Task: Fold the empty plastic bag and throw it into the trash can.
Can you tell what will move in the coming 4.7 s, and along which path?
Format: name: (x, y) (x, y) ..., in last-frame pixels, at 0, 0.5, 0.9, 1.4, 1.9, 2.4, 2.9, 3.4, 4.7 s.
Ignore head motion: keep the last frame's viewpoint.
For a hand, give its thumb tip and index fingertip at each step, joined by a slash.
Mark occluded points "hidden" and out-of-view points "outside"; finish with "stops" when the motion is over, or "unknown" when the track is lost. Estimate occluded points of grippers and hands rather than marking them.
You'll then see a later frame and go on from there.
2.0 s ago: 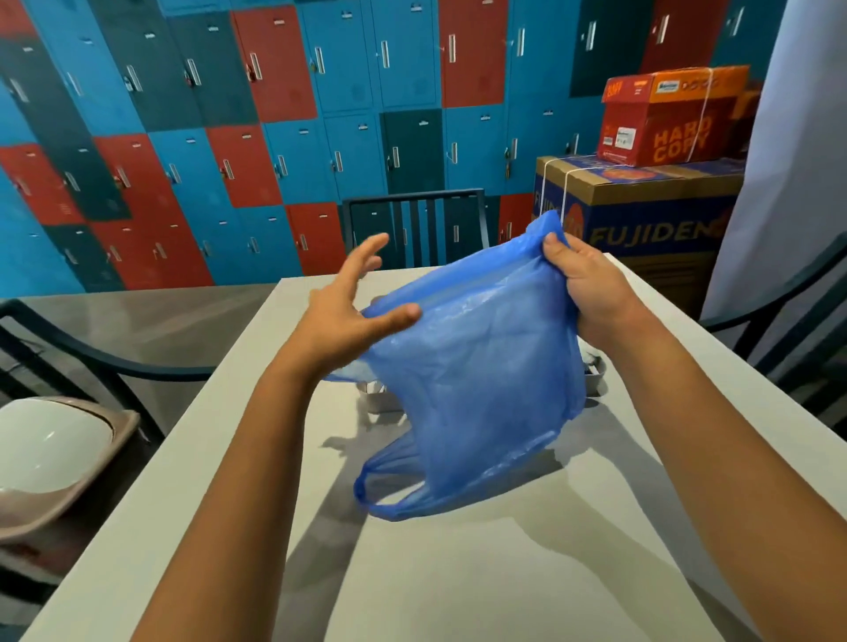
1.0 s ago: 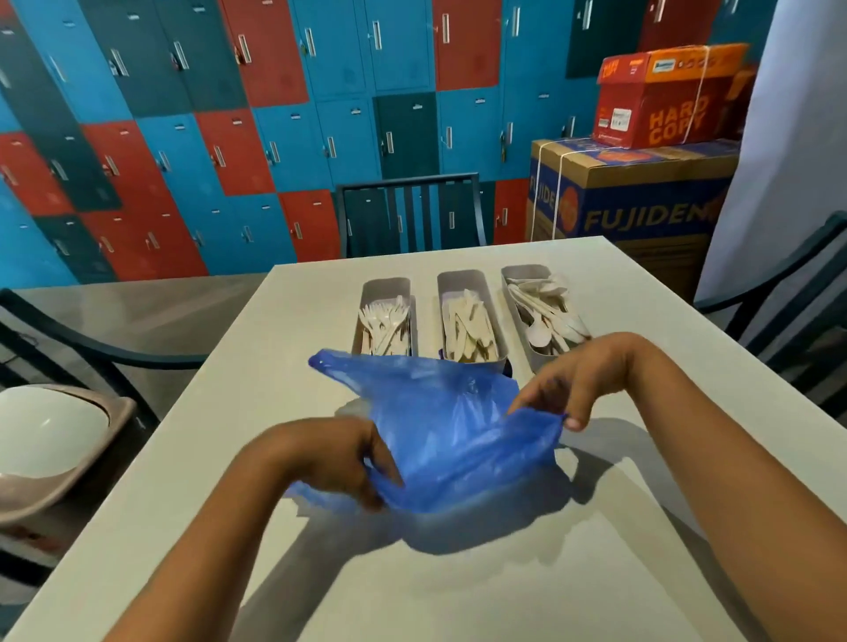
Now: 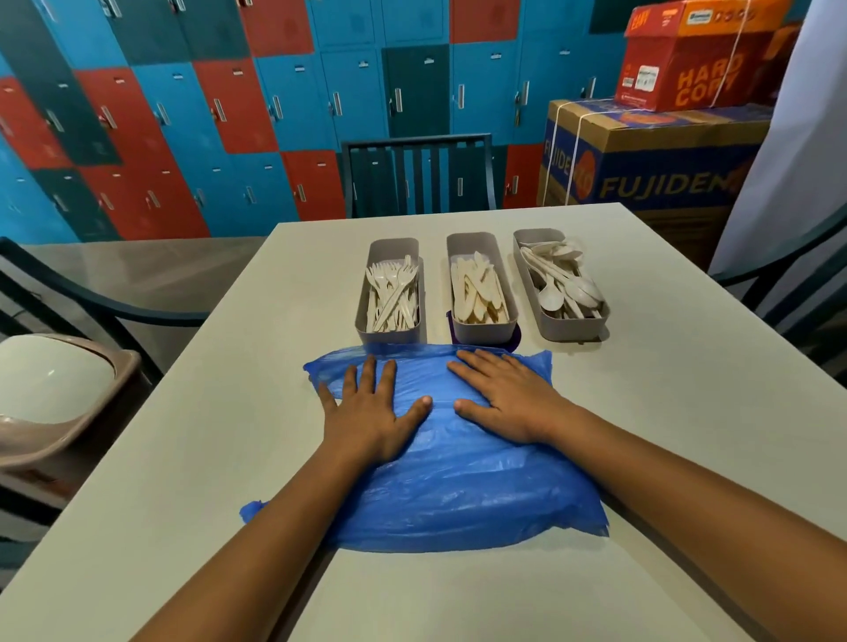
blue plastic bag: (443, 457) (439, 463) (431, 417) (449, 392) (450, 392) (452, 397) (451, 394) (443, 395) (412, 390)
left hand: (425, 395)/(389, 355) (419, 391)/(412, 390) (437, 517)/(425, 472) (389, 390)/(398, 386) (399, 385)/(405, 392) (399, 381)/(409, 387) (392, 367)/(397, 369) (387, 369)/(396, 362) (346, 366)/(359, 345)
right hand: (454, 400)/(447, 355) (428, 441)/(446, 417) (468, 462)/(441, 450) (516, 423)/(475, 395) (526, 404)/(493, 386) (542, 407)/(498, 392) (523, 368)/(521, 371) (515, 366)/(517, 374) (443, 395)/(424, 363)

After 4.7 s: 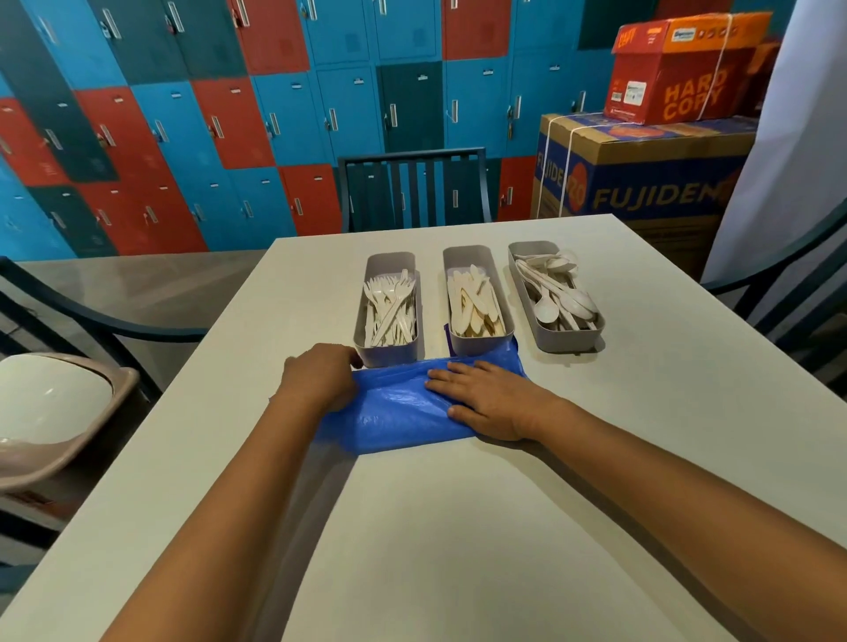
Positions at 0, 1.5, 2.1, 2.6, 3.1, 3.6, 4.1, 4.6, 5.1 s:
blue plastic bag: (410, 404) (383, 430) (375, 435) (370, 437) (322, 417) (341, 422) (349, 427) (357, 421) (355, 422)
left hand: (345, 381)/(358, 360) (397, 453)/(345, 388) (376, 443)/(339, 392) (371, 445)/(328, 390) (403, 455)/(400, 407) (328, 420)/(348, 412) (335, 448)/(345, 447) (375, 442)/(367, 400) (376, 484)/(339, 408)
right hand: (442, 409)/(422, 377) (442, 416)/(432, 376) (428, 430)/(415, 387) (424, 414)/(418, 387) (398, 373)/(395, 403) (366, 436)/(367, 435) (373, 415)/(395, 427) (377, 419)/(386, 408) (385, 415)/(365, 399)

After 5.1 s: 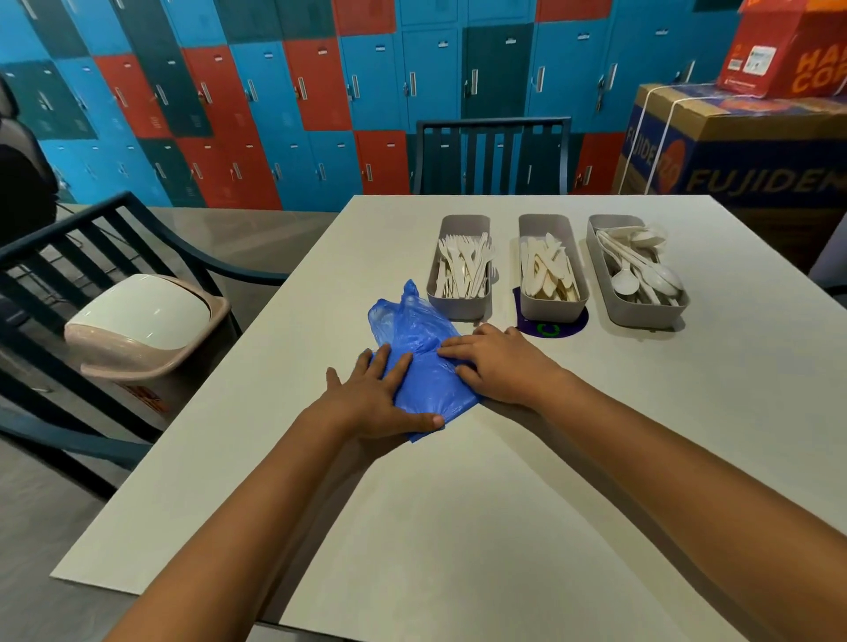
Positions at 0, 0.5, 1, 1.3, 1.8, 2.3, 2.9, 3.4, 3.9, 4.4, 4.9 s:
blue plastic bag: (423, 363) (422, 349) (411, 380) (410, 379) (414, 376) (424, 365) (414, 369) (412, 367) (426, 363) (417, 371) (411, 412)
left hand: (439, 419)/(409, 350) (428, 399)/(425, 405) (389, 370)/(382, 394) (386, 363)/(386, 384) (412, 391)/(378, 388) (413, 401)/(404, 391) (398, 378)/(390, 376) (393, 351)/(383, 350) (422, 372)/(424, 344) (409, 359)/(408, 342) (425, 381)/(410, 361)
right hand: (452, 360)/(433, 345) (448, 367)/(433, 343) (439, 406)/(431, 395) (424, 363)/(423, 362) (447, 361)/(435, 344) (450, 365)/(435, 362) (436, 359)/(432, 357) (440, 338)/(436, 335) (441, 338)/(434, 331) (440, 351)/(431, 347) (434, 368)/(422, 359)

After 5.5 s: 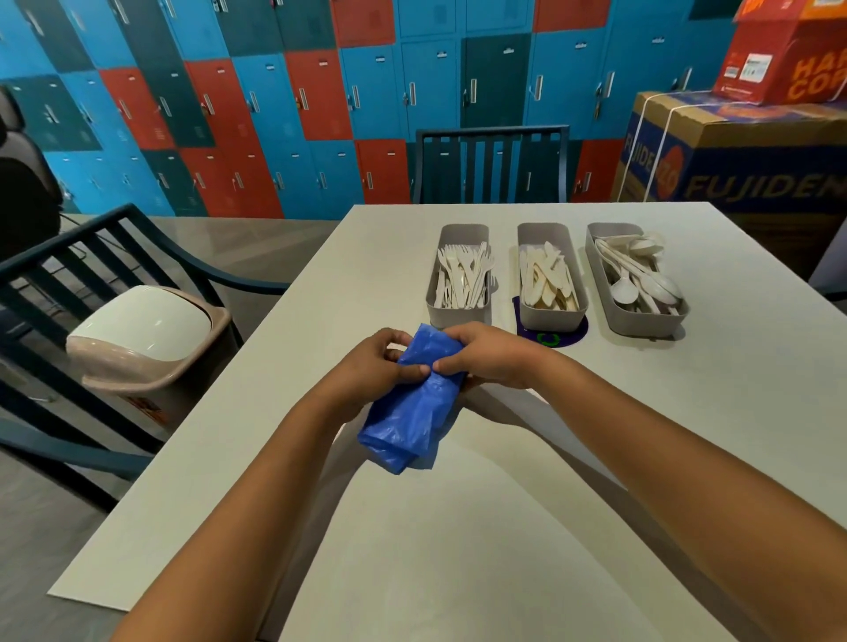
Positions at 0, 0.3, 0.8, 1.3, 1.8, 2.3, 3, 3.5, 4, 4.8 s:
blue plastic bag: (414, 401) (412, 373) (411, 381) (419, 375) (412, 366) (419, 375) (430, 346) (414, 329) (355, 299) (252, 204)
left hand: (428, 369)/(421, 349) (405, 349)/(415, 325) (393, 392)/(412, 379) (412, 377)/(415, 377) (399, 352)/(394, 343) (400, 367)/(402, 344) (427, 351)/(413, 329) (386, 315)/(398, 323) (333, 298)/(337, 288) (257, 228)/(247, 209)
right hand: (431, 369)/(422, 357) (431, 330)/(411, 300) (433, 376)/(417, 371) (430, 386)/(421, 377) (418, 354)/(420, 349) (423, 362)/(419, 337) (429, 337)/(424, 327) (434, 305)/(431, 265) (373, 299)/(359, 264) (277, 233)/(260, 209)

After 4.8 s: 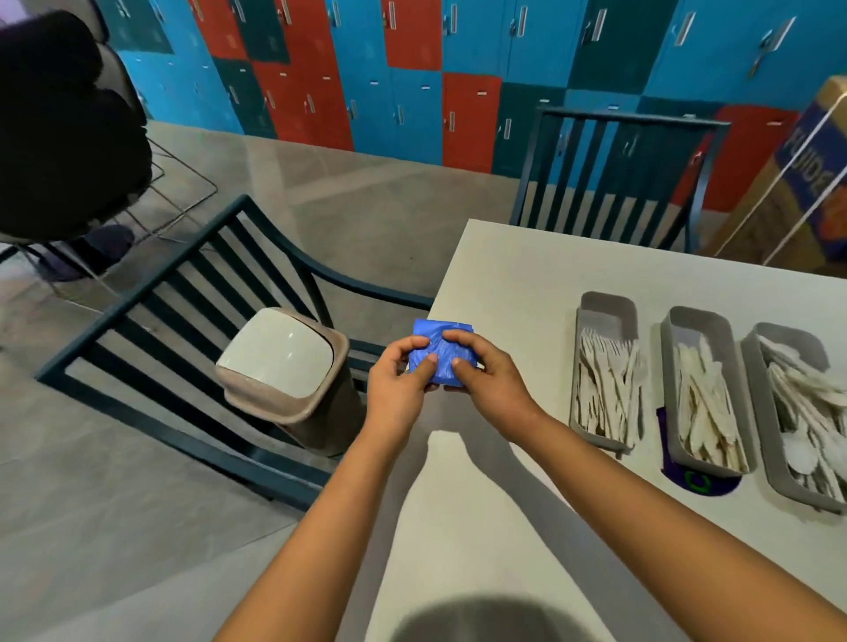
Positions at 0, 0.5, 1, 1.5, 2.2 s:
blue plastic bag: (442, 351) (364, 326) (332, 341) (316, 355) (298, 371)
white trash can swing lid: (275, 353) (275, 353) (285, 352) (262, 342) (260, 344)
left hand: (433, 355)/(430, 342) (359, 333)/(354, 320) (292, 350)/(257, 318) (285, 359)/(257, 313) (288, 348)/(264, 310)
right hand: (453, 362)/(439, 336) (378, 342)/(374, 314) (343, 354)/(341, 336) (328, 358)/(327, 348) (321, 346)/(316, 347)

